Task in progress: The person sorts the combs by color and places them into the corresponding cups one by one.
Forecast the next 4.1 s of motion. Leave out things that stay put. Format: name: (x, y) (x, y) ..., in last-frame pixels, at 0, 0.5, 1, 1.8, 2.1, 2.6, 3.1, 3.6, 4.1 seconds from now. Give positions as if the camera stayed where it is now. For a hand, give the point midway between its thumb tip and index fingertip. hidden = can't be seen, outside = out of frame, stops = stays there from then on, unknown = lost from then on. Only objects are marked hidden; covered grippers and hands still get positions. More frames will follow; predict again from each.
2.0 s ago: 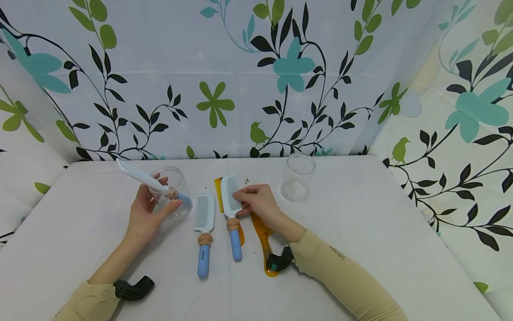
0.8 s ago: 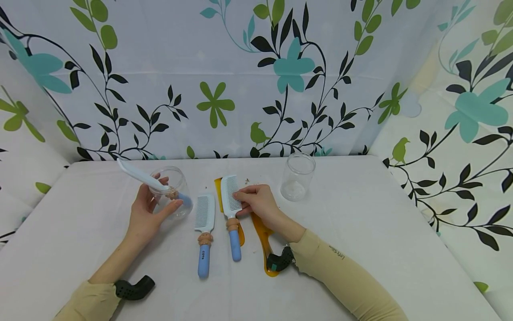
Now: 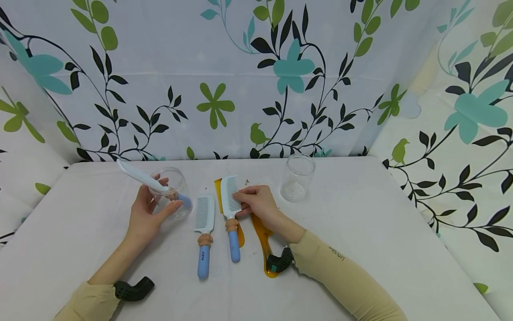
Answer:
light blue comb with bear handle: (232, 218) (231, 217) (230, 217) (230, 216) (229, 215) (228, 214) (226, 213) (226, 209) (226, 207)

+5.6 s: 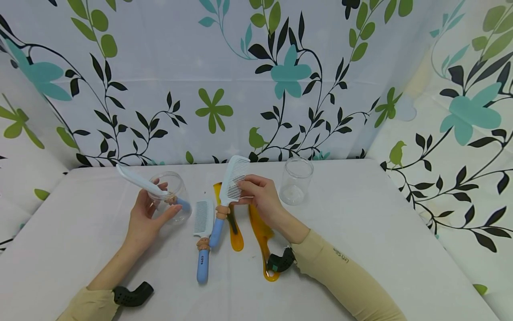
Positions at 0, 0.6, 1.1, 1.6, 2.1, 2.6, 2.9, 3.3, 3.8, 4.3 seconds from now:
light blue comb with bear handle: (225, 203) (225, 201) (225, 199) (226, 195) (223, 191) (220, 183) (218, 179) (216, 171) (209, 160) (195, 161)
right hand: (234, 181) (234, 180) (236, 178) (237, 176) (234, 172) (232, 165) (231, 162) (228, 155) (221, 148) (206, 151)

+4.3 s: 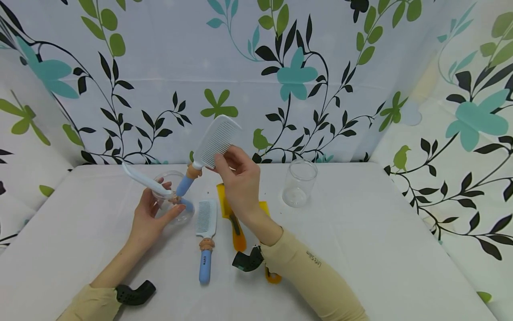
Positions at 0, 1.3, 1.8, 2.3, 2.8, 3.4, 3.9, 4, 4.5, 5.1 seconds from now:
light blue comb with bear handle: (200, 161) (182, 177) (180, 178) (173, 184) stops
right hand: (213, 151) (190, 171) (189, 174) (187, 177) (189, 177) (193, 177) (195, 179) (196, 180) (197, 182) (202, 185)

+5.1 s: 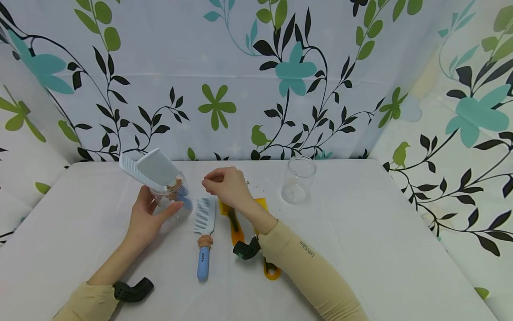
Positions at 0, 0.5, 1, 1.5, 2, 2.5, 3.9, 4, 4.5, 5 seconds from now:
right hand: (200, 182) (203, 189) (206, 192) (207, 198) (205, 199) (205, 198) (201, 203) stops

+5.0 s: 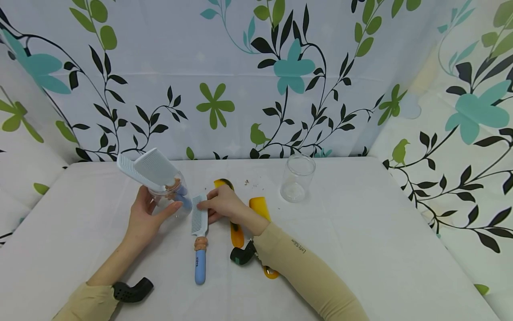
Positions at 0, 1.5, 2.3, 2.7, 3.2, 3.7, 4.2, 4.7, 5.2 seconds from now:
light blue comb with bear handle: (201, 237) (194, 220) (196, 195) (194, 179) (195, 171) (198, 164) (201, 153) (198, 150) (193, 149)
right hand: (197, 205) (196, 184) (196, 160) (198, 151) (201, 144) (208, 139) (216, 137) (219, 137) (221, 139)

